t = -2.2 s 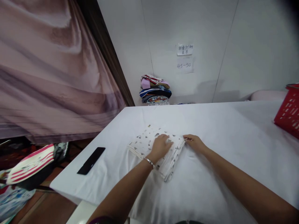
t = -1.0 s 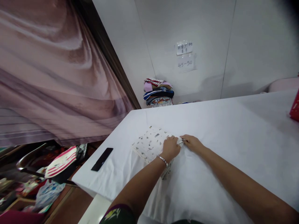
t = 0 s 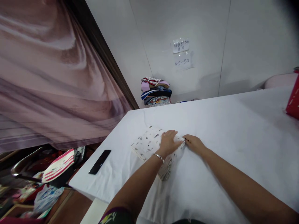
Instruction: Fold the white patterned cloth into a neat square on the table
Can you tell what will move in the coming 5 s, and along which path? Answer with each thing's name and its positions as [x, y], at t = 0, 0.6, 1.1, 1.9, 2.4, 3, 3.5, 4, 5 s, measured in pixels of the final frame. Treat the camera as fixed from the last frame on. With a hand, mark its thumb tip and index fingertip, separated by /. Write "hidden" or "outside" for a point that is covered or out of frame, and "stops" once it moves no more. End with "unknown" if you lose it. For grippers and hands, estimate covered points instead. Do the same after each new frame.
left hand: [180, 141]/[177, 133] [183, 141]/[182, 140] [184, 141]/[183, 140] [181, 143]/[184, 137] [183, 142]/[183, 140] [183, 142]/[184, 142] [183, 142]/[183, 141] [183, 141]/[184, 141] [176, 142]/[177, 137]

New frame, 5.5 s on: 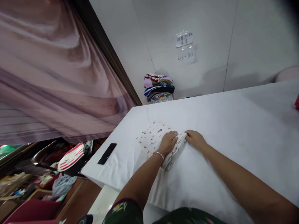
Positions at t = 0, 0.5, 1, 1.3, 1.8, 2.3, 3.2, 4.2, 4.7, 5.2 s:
white patterned cloth: [161, 142] [161, 141] [160, 141] [161, 142] [164, 143] [170, 142] [168, 142] stops
left hand: [176, 138]/[178, 134] [175, 153]/[177, 142] [172, 159]/[174, 148] [172, 165]/[171, 153] [176, 184]/[171, 165] [175, 181]/[176, 167] [146, 151]/[150, 146] [154, 151]/[156, 151] stops
right hand: [187, 136]/[184, 135] [188, 136]/[184, 135] [188, 136]/[184, 135] [189, 136]/[185, 135] [192, 134]/[188, 131] [202, 133]/[197, 127] [190, 159]/[181, 152] [173, 156]/[172, 154] [172, 154]/[174, 157] [175, 156]/[172, 152]

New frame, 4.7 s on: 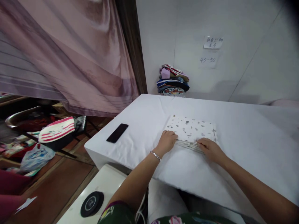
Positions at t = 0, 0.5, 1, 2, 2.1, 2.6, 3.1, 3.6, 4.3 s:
left hand: [176, 139]/[177, 140] [175, 138]/[177, 140] [175, 138]/[179, 140] [178, 140]/[179, 142] [177, 141]/[180, 141] [178, 143]/[181, 141] [184, 148]/[186, 147] [175, 147]/[175, 145] [169, 140]/[169, 141]
right hand: [198, 143]/[197, 147] [200, 146]/[195, 143] [202, 145]/[196, 143] [201, 146]/[195, 145] [200, 147]/[194, 145] [208, 153]/[200, 146] [220, 156]/[210, 149] [220, 158]/[211, 149] [207, 155]/[203, 144]

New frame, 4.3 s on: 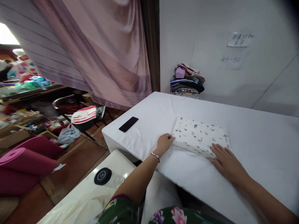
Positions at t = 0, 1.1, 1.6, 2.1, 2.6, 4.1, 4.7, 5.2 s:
white patterned cloth: [200, 136] [200, 136] [208, 142] [209, 144] [204, 145] [212, 143] stops
left hand: [173, 138]/[173, 140] [177, 129]/[172, 130] [187, 140]/[181, 139] [184, 129]/[180, 132] [182, 128]/[180, 130] [187, 145]/[180, 137] [189, 160]/[187, 155] [188, 159]/[187, 156]
right hand: [211, 161]/[209, 148] [222, 139]/[225, 133] [228, 135]/[232, 128] [219, 136]/[217, 127] [212, 137]/[213, 131] [208, 157]/[203, 147] [199, 157]/[193, 154] [198, 156]/[194, 158]

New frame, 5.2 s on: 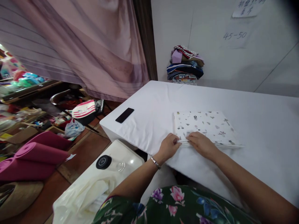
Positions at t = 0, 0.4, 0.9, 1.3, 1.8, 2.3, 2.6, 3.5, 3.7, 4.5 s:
right hand: [189, 141]/[186, 142] [189, 141]/[186, 143] [189, 144]/[184, 141] [197, 145]/[191, 139] [248, 146]/[242, 142] [237, 140]/[238, 145] [236, 140]/[237, 144] [235, 134]/[240, 140] [231, 139]/[238, 143] [232, 140]/[238, 144]

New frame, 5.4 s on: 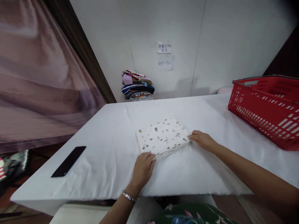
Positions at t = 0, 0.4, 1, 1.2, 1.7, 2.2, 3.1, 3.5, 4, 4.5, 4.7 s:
left hand: [154, 160]/[156, 156] [154, 160]/[156, 156] [155, 162]/[156, 157] [154, 161]/[156, 158] [160, 162]/[160, 151] [162, 165]/[162, 153] [154, 143]/[151, 136] [151, 143]/[147, 137] [146, 142]/[139, 137] [142, 134]/[135, 131] [142, 139]/[140, 134]
right hand: [192, 139]/[188, 140] [194, 137]/[189, 139] [193, 141]/[191, 141] [194, 139]/[191, 141] [186, 147]/[179, 138] [184, 149]/[179, 137] [171, 129]/[171, 122] [172, 130]/[172, 124] [180, 133]/[182, 125] [173, 128]/[177, 121] [176, 129]/[176, 123]

